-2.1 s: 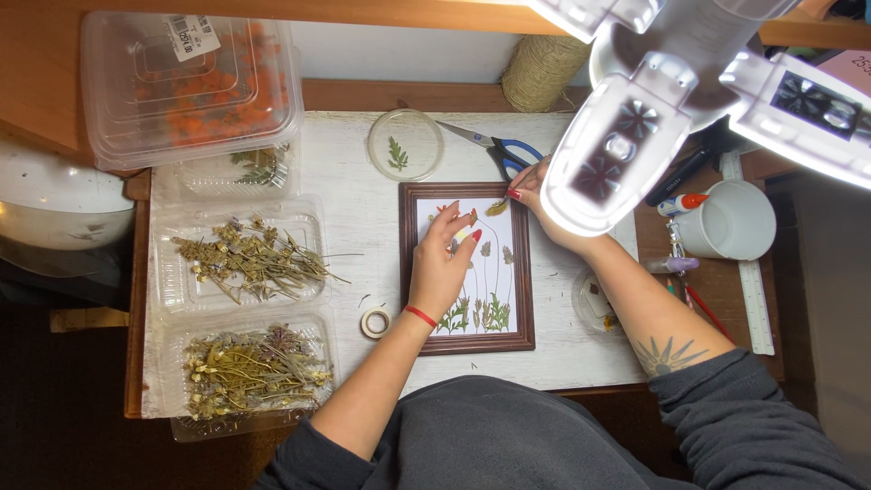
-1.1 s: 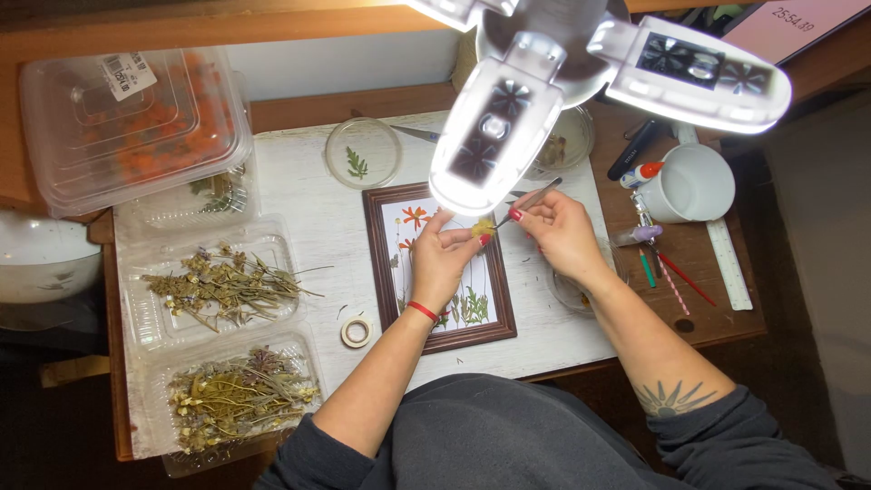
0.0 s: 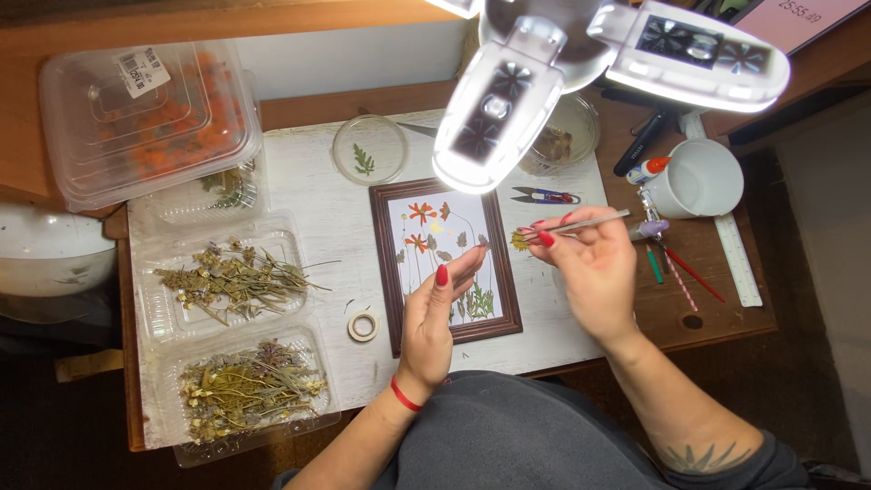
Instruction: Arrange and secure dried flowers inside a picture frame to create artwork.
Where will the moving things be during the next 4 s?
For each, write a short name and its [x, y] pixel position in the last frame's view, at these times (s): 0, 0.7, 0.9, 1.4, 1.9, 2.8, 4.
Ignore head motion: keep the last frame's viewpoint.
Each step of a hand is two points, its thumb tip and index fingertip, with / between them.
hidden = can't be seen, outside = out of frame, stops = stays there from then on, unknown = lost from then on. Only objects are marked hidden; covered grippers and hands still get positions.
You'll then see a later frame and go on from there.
metal tweezers: [577, 225] [540, 333] [540, 333] [559, 237] [544, 306] [554, 233] hidden
left hand: [439, 272]/[477, 250] [429, 281]/[482, 262] [428, 282]/[481, 262] [441, 284]/[489, 260] [433, 281]/[484, 257] [448, 285]/[489, 257] [441, 256]/[440, 229]
right hand: [553, 235]/[564, 219] [520, 306]/[510, 288] [517, 302]/[507, 286] [530, 251]/[536, 240] [511, 279]/[515, 273] [527, 246]/[538, 233] [476, 175]/[480, 171]

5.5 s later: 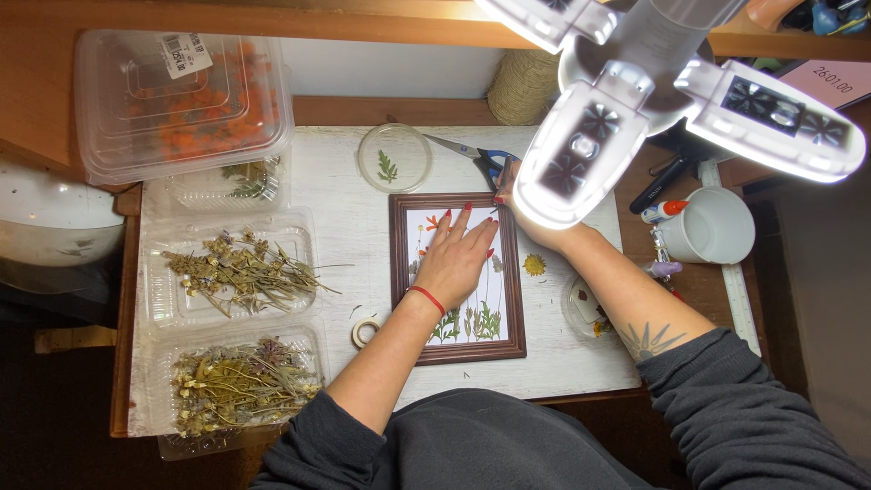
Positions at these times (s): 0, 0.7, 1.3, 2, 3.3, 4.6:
yellow dried flower: [533, 264] [533, 264] [533, 264] [533, 264] [533, 264] [492, 220]
left hand: [479, 250]/[491, 220] [479, 247]/[494, 219] [481, 250]/[497, 221] [482, 252]/[495, 221] [529, 312]/[536, 277] [497, 287]/[488, 245]
right hand: [500, 194]/[508, 189] [498, 197]/[505, 199] [501, 200]/[501, 195] [511, 206]/[508, 196] [570, 241]/[573, 236] [519, 199]/[524, 189]

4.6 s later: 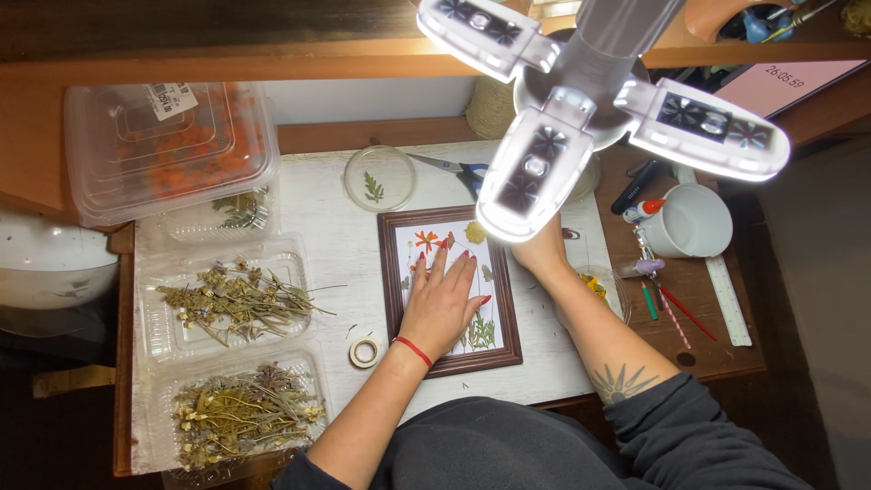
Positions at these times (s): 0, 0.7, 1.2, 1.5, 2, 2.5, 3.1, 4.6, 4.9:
metal tweezers: hidden [503, 255] [508, 251] [513, 251] [520, 250] [528, 249] stops
left hand: [484, 300]/[472, 258] [484, 276]/[474, 234] [468, 257]/[464, 230] [465, 240]/[459, 221] [462, 238]/[464, 225] [461, 230]/[463, 219] [443, 228]/[443, 218] [452, 245]/[480, 219] [456, 248]/[488, 219]
right hand: [499, 211]/[503, 200] [512, 224]/[517, 215] [519, 220]/[529, 209] [515, 221]/[511, 211] [512, 221]/[514, 208] [516, 245]/[514, 248] stops

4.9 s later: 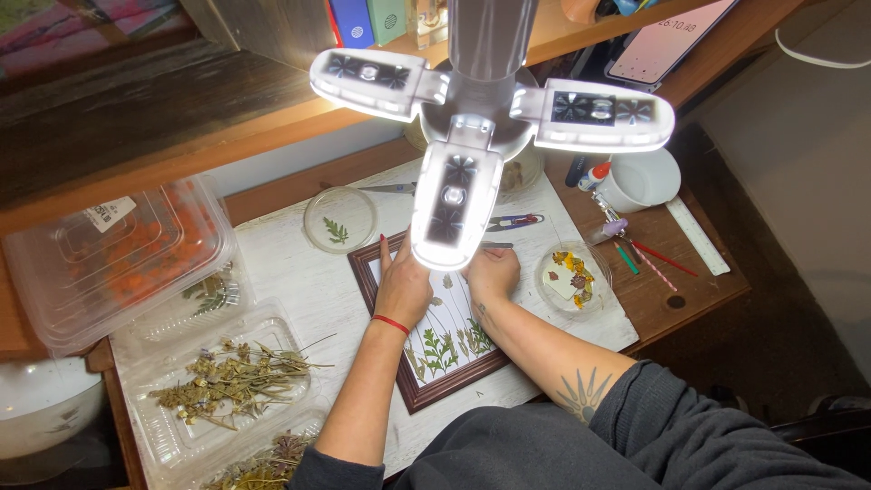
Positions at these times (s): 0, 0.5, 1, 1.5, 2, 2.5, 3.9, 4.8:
metal tweezers: [493, 245] [490, 244] [491, 244] [492, 243] [491, 244] [505, 243] [462, 248] [457, 251]
left hand: [418, 272]/[439, 236] [419, 266]/[440, 242] [427, 263]/[441, 235] [426, 262]/[435, 250] [427, 259]/[436, 243] [441, 251]/[448, 231] [386, 421]/[366, 384] [398, 415]/[375, 380]
right hand: [472, 246]/[480, 249] [474, 240]/[478, 247] [477, 241]/[481, 245] [477, 242]/[481, 243] [478, 240]/[483, 245] [501, 240]/[505, 244] [445, 277]/[437, 248] [443, 279]/[438, 252]

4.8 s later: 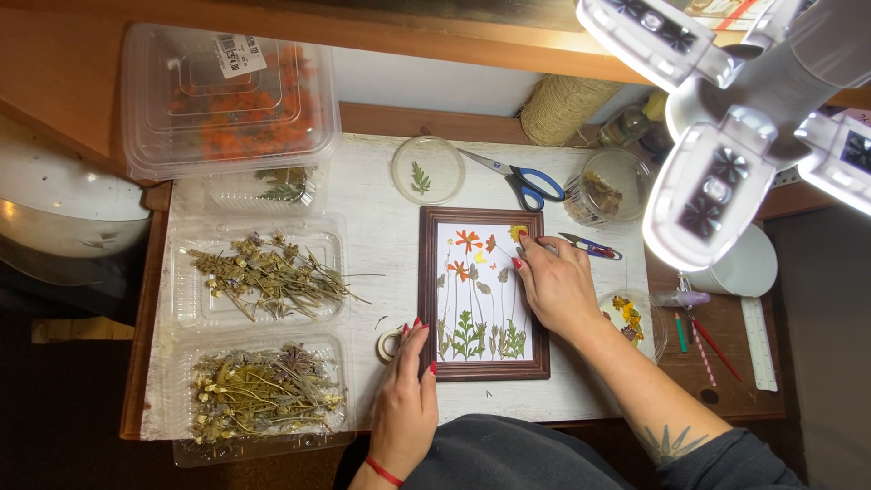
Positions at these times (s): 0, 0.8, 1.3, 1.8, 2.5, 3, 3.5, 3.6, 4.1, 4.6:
metal tweezers: [544, 246] [541, 246] [543, 245] [546, 246] [600, 291] [585, 341] [571, 258] [562, 262] [531, 262] [530, 262]
left hand: [424, 369]/[417, 328] [457, 380]/[424, 323] [459, 380]/[425, 322] [459, 378]/[426, 320] [458, 372]/[427, 316] [464, 376]/[428, 316] [454, 369]/[423, 320] stops
right hand: [519, 266]/[524, 239] [519, 264]/[523, 238] [520, 264]/[523, 241] [521, 264]/[525, 241] [592, 281]/[575, 271] [579, 326]/[568, 336] [563, 253]/[564, 251] [560, 251]/[563, 246] [532, 260]/[534, 253] [527, 255]/[527, 253]

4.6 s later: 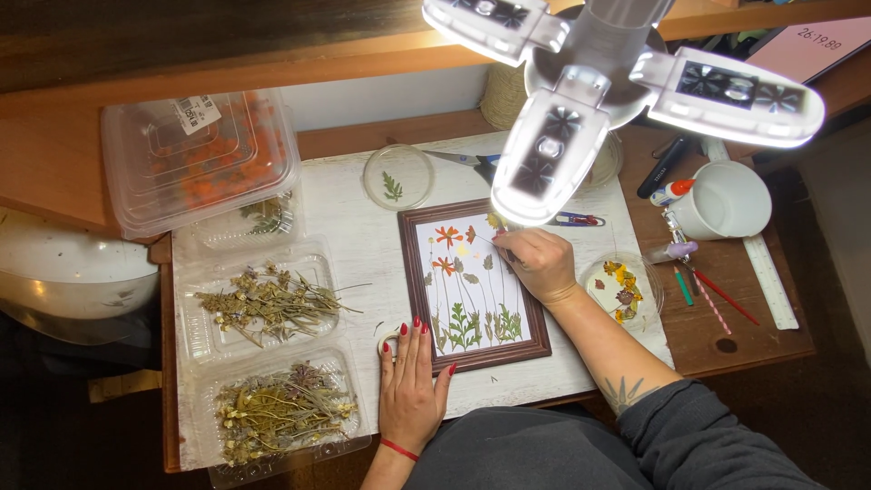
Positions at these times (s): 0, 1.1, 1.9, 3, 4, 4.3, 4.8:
metal tweezers: [504, 250] [504, 246] [499, 243] [570, 287] [564, 368] [553, 380] [552, 373]
roll of white tape: [391, 344] [391, 344] [391, 344] [391, 344] [391, 344] [391, 344] [447, 387]
left hand: [450, 368]/[421, 329] [451, 368]/[422, 331] [452, 368]/[424, 330] [456, 368]/[421, 328] [394, 387]/[382, 367] [401, 378]/[395, 373] [441, 407]/[444, 401]
right hand: [500, 244]/[498, 242] [499, 244]/[498, 244] [497, 244]/[494, 244] [572, 288]/[587, 268] [564, 349]/[551, 352] [552, 362]/[539, 363] [529, 386]/[522, 382]

